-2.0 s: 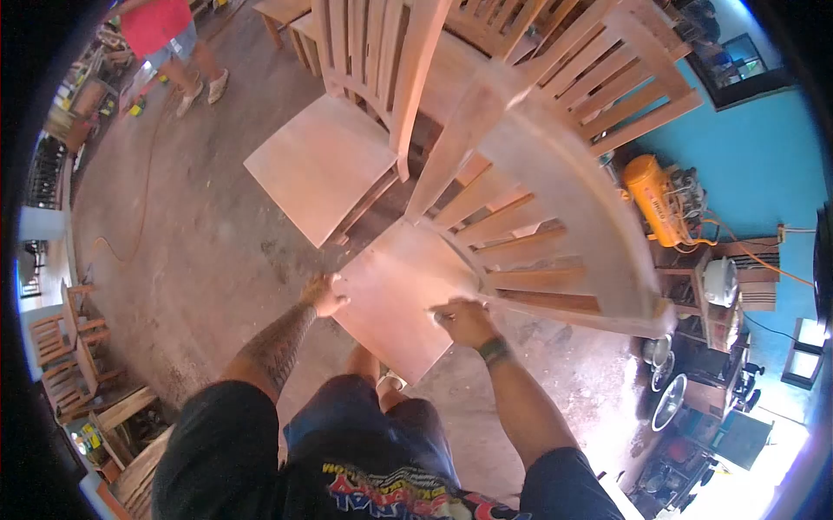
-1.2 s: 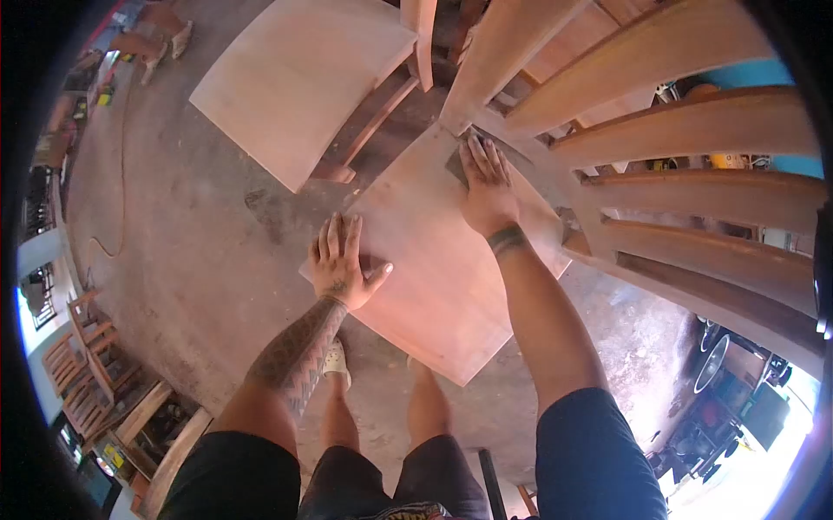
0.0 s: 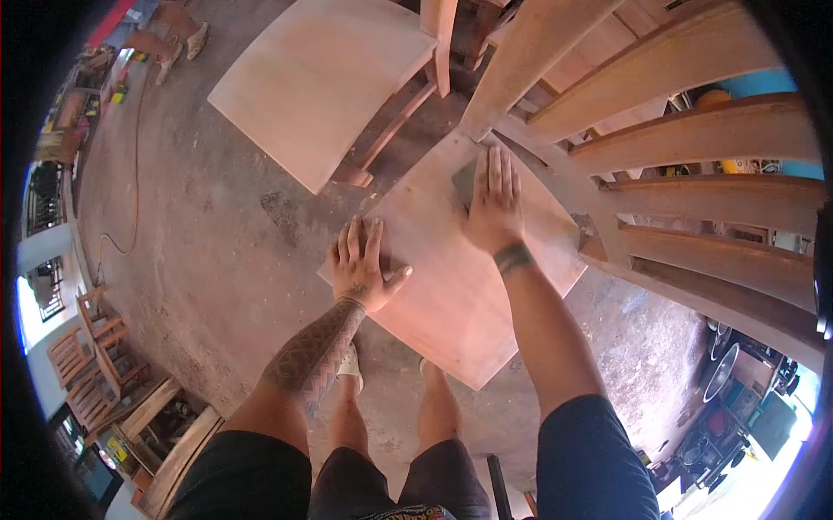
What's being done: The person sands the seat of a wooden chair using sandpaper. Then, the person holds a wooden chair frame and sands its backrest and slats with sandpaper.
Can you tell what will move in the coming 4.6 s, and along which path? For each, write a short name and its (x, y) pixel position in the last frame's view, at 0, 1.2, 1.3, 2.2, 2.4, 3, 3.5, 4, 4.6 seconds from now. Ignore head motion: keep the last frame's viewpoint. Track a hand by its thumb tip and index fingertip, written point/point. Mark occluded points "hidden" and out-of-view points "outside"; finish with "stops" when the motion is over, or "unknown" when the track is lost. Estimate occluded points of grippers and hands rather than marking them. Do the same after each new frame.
folded green-grey sandpaper: (474, 181) (539, 258) (543, 256) (549, 230) (545, 212) (492, 222) (470, 219) (470, 191) (459, 161)
right hand: (455, 200)/(486, 154) (511, 277)/(550, 228) (507, 277)/(548, 237) (509, 247)/(561, 208) (521, 213)/(555, 188) (476, 247)/(482, 215) (468, 264)/(459, 219) (486, 204)/(486, 176) (456, 238)/(442, 168)

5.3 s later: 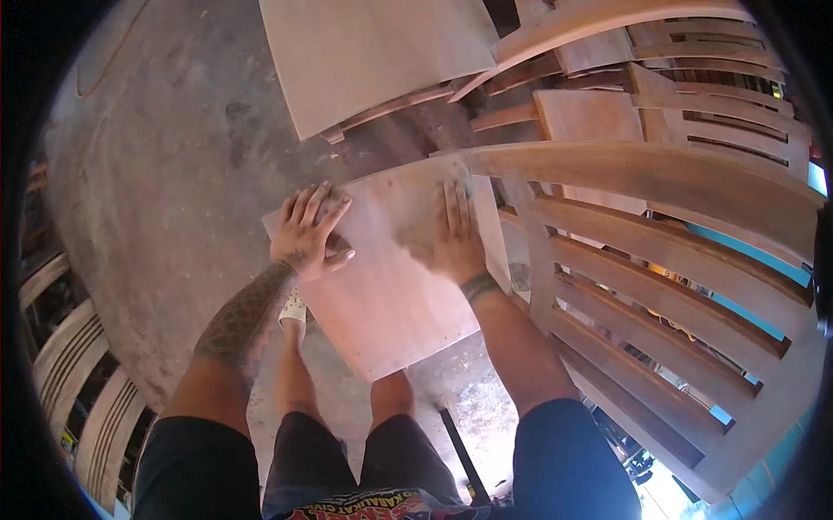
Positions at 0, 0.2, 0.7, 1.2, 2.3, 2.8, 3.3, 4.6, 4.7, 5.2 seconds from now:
folded green-grey sandpaper: (450, 192) (443, 167) (443, 229) (431, 266) (410, 208) (400, 213) (396, 262) (348, 206) (383, 296) (373, 300)
right hand: (408, 250)/(443, 188) (400, 228)/(426, 162) (406, 278)/(428, 223) (397, 309)/(414, 266) (377, 260)/(389, 211) (364, 269)/(378, 210) (365, 306)/(374, 258) (316, 260)/(333, 211) (359, 342)/(364, 300) (359, 340)/(355, 303)

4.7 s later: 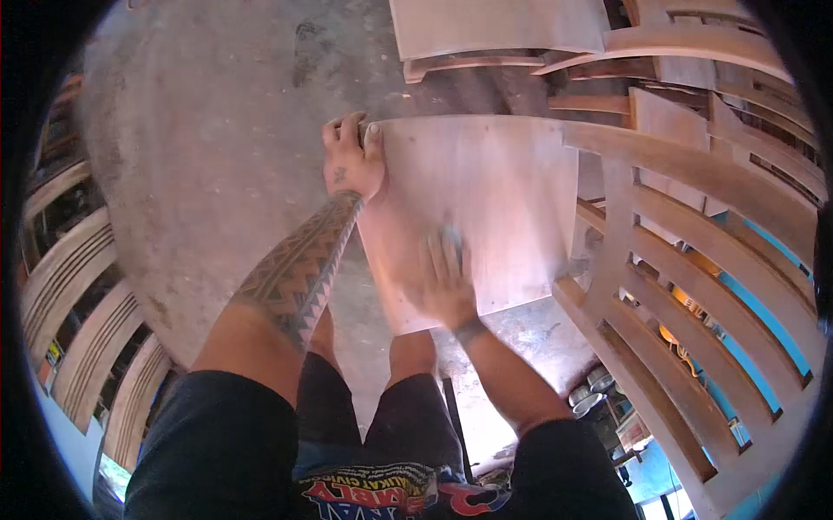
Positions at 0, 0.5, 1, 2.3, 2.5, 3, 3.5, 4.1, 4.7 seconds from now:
folded green-grey sandpaper: (446, 246) (434, 247) (422, 240) (356, 195) (354, 176) (355, 133) (387, 271) (451, 295) (458, 264)
left hand: (372, 127)/(360, 115) (365, 130)/(362, 117) (352, 127)/(345, 112) (344, 281)/(386, 289) (343, 270)/(385, 280) (321, 244)/(342, 243) (407, 191)/(372, 139) (444, 212)/(431, 157) (430, 200)/(427, 160)
right hand: (407, 289)/(426, 245) (408, 287)/(416, 245) (395, 279)/(400, 240) (344, 243)/(340, 203) (337, 227)/(338, 183) (318, 184)/(338, 130) (360, 313)/(370, 278) (417, 326)/(439, 297) (418, 304)/(441, 263)

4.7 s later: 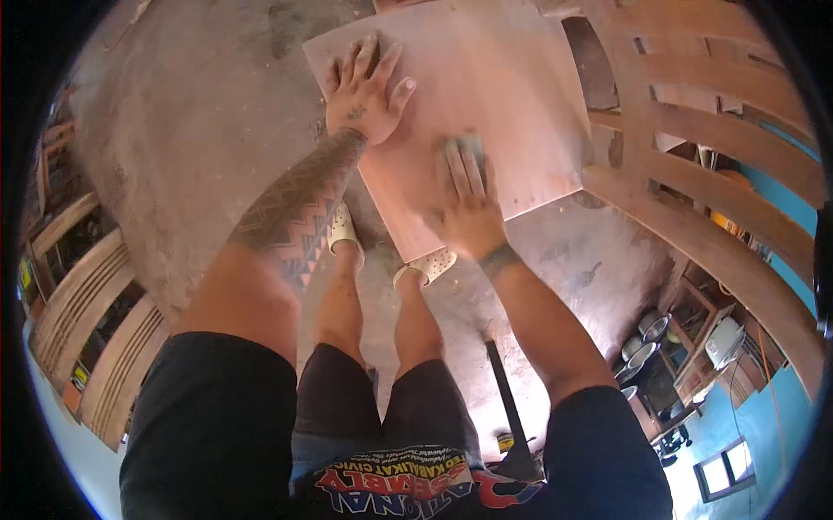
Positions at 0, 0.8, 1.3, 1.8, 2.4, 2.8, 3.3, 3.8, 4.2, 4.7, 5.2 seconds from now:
folded green-grey sandpaper: (459, 155) (511, 163) (492, 178) (548, 176) (557, 134) (563, 135) (583, 141) (574, 144) (575, 133) (578, 131) (583, 139)
left hand: (407, 83)/(394, 45) (413, 86)/(395, 46) (410, 82)/(395, 44) (410, 82)/(392, 41) (414, 85)/(398, 44) (416, 84)/(400, 43) (416, 82)/(399, 40) (415, 91)/(397, 47) (416, 101)/(396, 52) (415, 124)/(409, 68) (417, 130)/(420, 75)
right hand: (423, 214)/(438, 155) (473, 228)/(495, 173) (468, 238)/(475, 185) (498, 221)/(529, 166) (518, 189)/(547, 133) (524, 197)/(554, 140) (511, 142)/(576, 131) (536, 129)/(593, 143) (529, 90)/(581, 118) (543, 103)/(593, 125) (533, 94)/(579, 124)

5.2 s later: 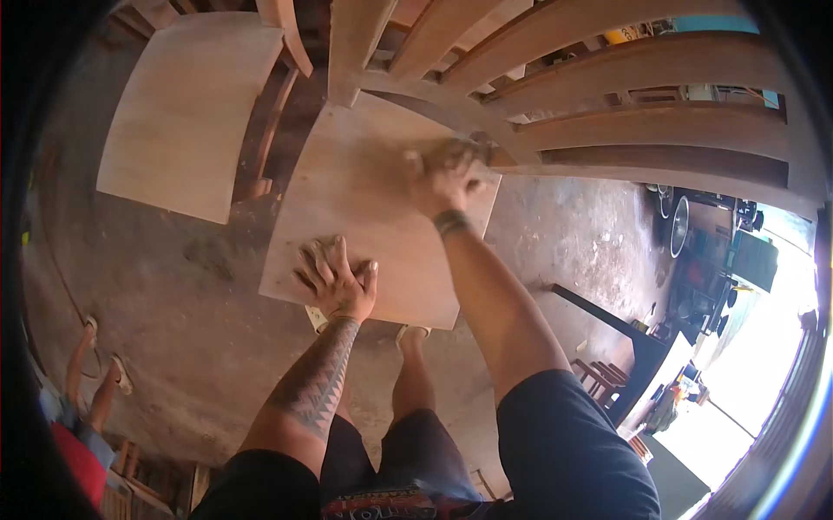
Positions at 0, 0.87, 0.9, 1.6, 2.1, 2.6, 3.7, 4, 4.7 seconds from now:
folded green-grey sandpaper: (466, 153) (404, 118) (379, 110) (377, 108) (458, 172) (483, 251) (455, 318) (463, 333) (364, 316)
left hand: (373, 266)/(336, 236) (372, 265)/(334, 236) (371, 265)/(334, 236) (372, 266)/(336, 238) (376, 260)/(338, 231) (373, 263)/(340, 236) (373, 261)/(339, 235) (413, 315)/(412, 276) (323, 322)/(315, 294)
right hand: (406, 166)/(453, 142) (350, 146)/(397, 115) (325, 146)/(368, 107) (309, 140)/(367, 96) (406, 206)/(447, 160) (437, 266)/(488, 239) (448, 333)/(461, 309) (470, 339)/(467, 329) (273, 285)/(253, 279)

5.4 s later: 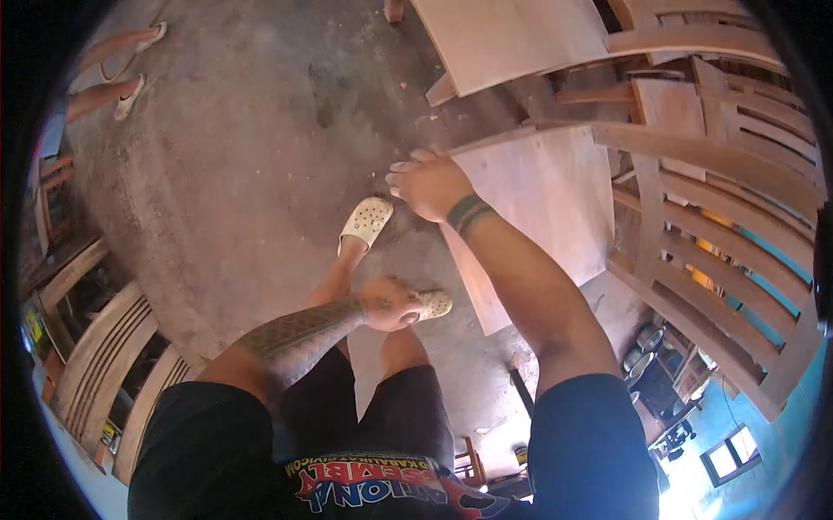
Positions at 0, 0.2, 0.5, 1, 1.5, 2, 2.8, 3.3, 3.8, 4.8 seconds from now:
folded green-grey sandpaper: (419, 161) (442, 193) (492, 318) (478, 399) (461, 386) (436, 400) hidden hidden hidden hidden
left hand: (408, 321)/(412, 311) (380, 315)/(378, 307) (427, 253)/(438, 229) (506, 294)/(531, 259) (532, 278)/(568, 250) (582, 223)/(599, 179) (537, 277)/(564, 240) (506, 217)/(525, 166) (506, 213)/(523, 164) (467, 185)/(466, 145)
right hand: (404, 191)/(399, 181) (442, 236)/(432, 221) (486, 342)/(476, 328) (477, 402)/(475, 399) (460, 387)/(454, 382) (437, 401)/(430, 399) (594, 280)/(606, 265) (549, 199)/(586, 185) (562, 228)/(599, 213) (484, 182)/(530, 166)

